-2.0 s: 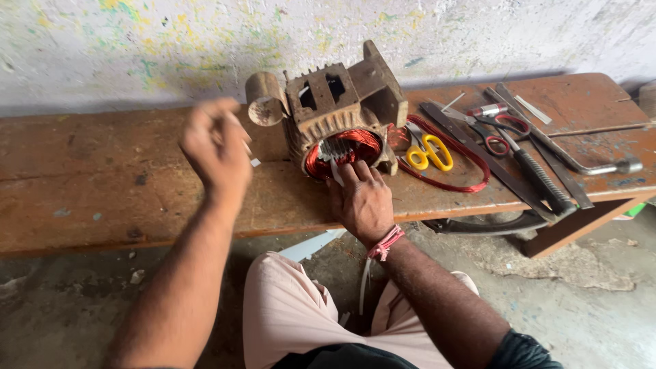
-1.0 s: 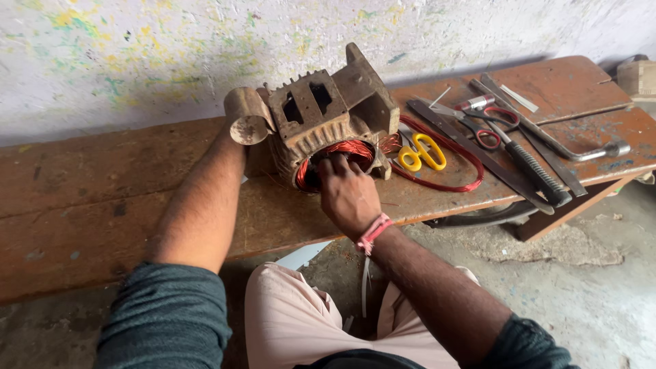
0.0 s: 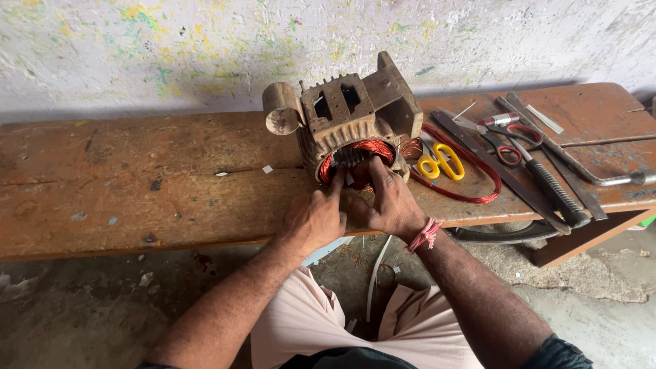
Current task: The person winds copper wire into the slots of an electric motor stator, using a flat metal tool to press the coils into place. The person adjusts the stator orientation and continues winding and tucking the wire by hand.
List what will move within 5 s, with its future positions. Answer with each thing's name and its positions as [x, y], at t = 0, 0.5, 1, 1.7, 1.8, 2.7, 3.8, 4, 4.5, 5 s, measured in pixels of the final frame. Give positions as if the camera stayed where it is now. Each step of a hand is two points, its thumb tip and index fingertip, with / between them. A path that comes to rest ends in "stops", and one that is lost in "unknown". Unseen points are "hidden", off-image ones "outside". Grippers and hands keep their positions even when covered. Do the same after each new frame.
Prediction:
left hand: [343, 217]/[337, 165] [342, 211]/[340, 188] [354, 200]/[345, 189] [365, 213]/[360, 193] [368, 221]/[363, 198] [338, 123]/[333, 90] [374, 124]/[347, 84] [375, 124]/[348, 82] [377, 140]/[347, 78] [379, 143]/[351, 81]
right hand: [353, 198]/[359, 171] [357, 201]/[354, 156] [362, 195]/[358, 171] [365, 198]/[357, 171] [369, 192]/[363, 172] [347, 186]/[352, 162] [339, 183]/[352, 167] [338, 187]/[353, 172] [346, 179]/[351, 164] [347, 187]/[348, 168]

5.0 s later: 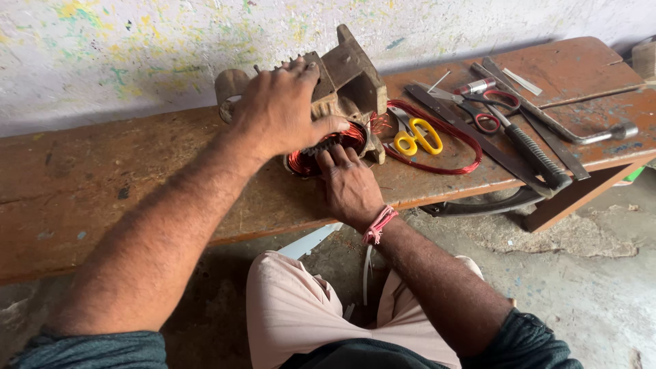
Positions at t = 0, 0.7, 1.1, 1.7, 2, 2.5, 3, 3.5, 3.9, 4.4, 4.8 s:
left hand: [349, 128]/[313, 65] [334, 129]/[312, 86] [335, 130]/[308, 80] [335, 130]/[306, 85] [337, 129]/[307, 94] [334, 125]/[312, 88] [337, 127]/[311, 88] [336, 126]/[305, 95] [334, 127]/[306, 96] [311, 167]/[292, 132] [326, 163]/[256, 142]
right hand: [324, 177]/[324, 157] [332, 155]/[325, 152] [330, 155]/[325, 152] [329, 156]/[328, 156] [327, 157]/[322, 147] [327, 158]/[332, 167] [328, 181]/[329, 167] [318, 162]/[323, 148] [317, 167]/[322, 145] [341, 205]/[334, 175] [330, 199]/[335, 177]

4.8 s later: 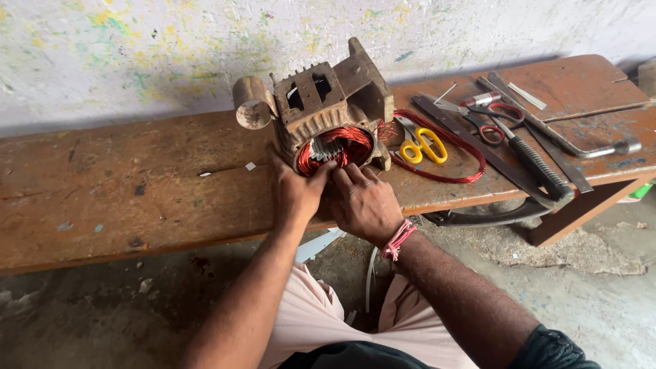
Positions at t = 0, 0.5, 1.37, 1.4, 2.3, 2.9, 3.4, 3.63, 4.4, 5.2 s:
finned metal motor stator with copper windings: [324, 113] [322, 112] [319, 109] [318, 110] [317, 106] [320, 111] [319, 110] [319, 110] [318, 118] [289, 132]
left hand: [329, 164]/[263, 142] [328, 160]/[271, 133] [323, 153]/[282, 140] [323, 154]/[281, 139] [321, 152]/[280, 138] [325, 155]/[281, 139] [320, 173]/[295, 160] [311, 206]/[292, 187] [245, 76]/[262, 84] [225, 131]/[248, 126]
right hand: [331, 199]/[336, 178] [346, 199]/[337, 181] [331, 193]/[328, 176] [331, 192]/[329, 177] [332, 192]/[331, 178] [333, 193]/[335, 183] [391, 170]/[394, 160] [410, 163]/[419, 154] [301, 224]/[324, 175] [280, 192]/[307, 165]

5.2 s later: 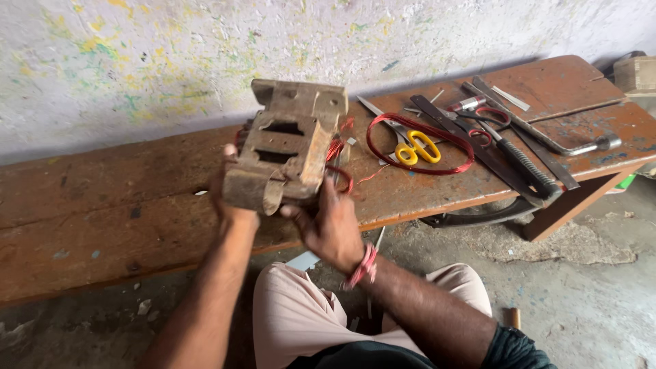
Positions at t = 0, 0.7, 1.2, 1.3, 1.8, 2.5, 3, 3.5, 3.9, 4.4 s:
finned metal motor stator with copper windings: [290, 147] [287, 139] [294, 127] [295, 127] [301, 126] [313, 125] [341, 131] [342, 130] [348, 133] [348, 133]
oval coil of red copper wire: [420, 144] [420, 144] [418, 158] [428, 158] [445, 159] [445, 159] [445, 159] [408, 260] [416, 261] [428, 258]
yellow-handled scissors: [408, 141] [393, 131] [383, 125] [401, 121] [435, 149] [435, 149] [435, 149] [420, 162] [426, 161] [426, 172]
left hand: [227, 148]/[249, 142] [248, 91]/[242, 125] [276, 65]/[253, 87] [276, 67]/[249, 79] [287, 67]/[272, 74] [296, 75]/[288, 85] [326, 69]/[316, 80] [299, 67]/[295, 72] [409, 296]/[385, 267] [404, 286]/[412, 296]
right hand: [285, 206]/[310, 179] [361, 111]/[358, 130] [394, 152]/[408, 130] [411, 142]/[425, 120] [348, 64]/[344, 68] [344, 68]/[343, 80] [376, 123]/[400, 121] [416, 174]/[423, 166] [419, 172]/[427, 165] [490, 231]/[475, 212]

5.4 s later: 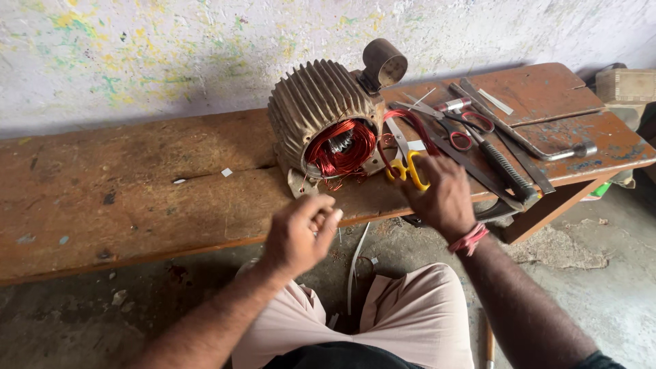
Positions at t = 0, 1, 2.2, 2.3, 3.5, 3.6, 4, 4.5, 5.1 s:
oval coil of red copper wire: [415, 138] [424, 172] [422, 191] [422, 193] [420, 195] [419, 195] [415, 198] [417, 201] [391, 257]
left hand: [339, 212]/[334, 204] [324, 209]/[326, 197] [324, 187]/[329, 186] [324, 187]/[328, 184] [337, 217]/[339, 216] [333, 213]/[336, 213] [334, 197]/[334, 195] [343, 216]/[346, 206] [358, 231]/[359, 217]
right hand: [407, 180]/[416, 160] [416, 206]/[419, 188] [359, 197]/[354, 193] [354, 204]/[348, 198] [349, 211]/[344, 201] [348, 212]/[342, 203] [345, 209]/[338, 204] [346, 196]/[341, 179] [379, 179]/[374, 171]

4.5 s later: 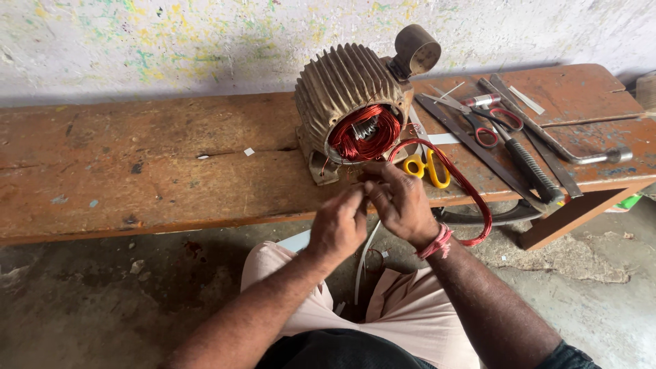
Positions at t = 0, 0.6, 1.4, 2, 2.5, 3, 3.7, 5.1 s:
oval coil of red copper wire: [441, 192] [408, 247] [428, 256] [408, 269] [455, 258] [551, 198] [499, 115] [499, 115]
left hand: [363, 205]/[367, 195] [377, 219]/[379, 205] [424, 258]/[393, 227] [393, 270]/[386, 267] [432, 267]/[432, 270] [459, 278]/[462, 232] [265, 73]/[270, 64] [338, 73]/[331, 78]
right hand: [368, 184]/[365, 166] [402, 170]/[397, 161] [393, 178]/[394, 169] [392, 184]/[392, 179] [447, 291]/[440, 287] [458, 264]/[457, 250] [458, 160]/[469, 142] [376, 158]/[366, 147]

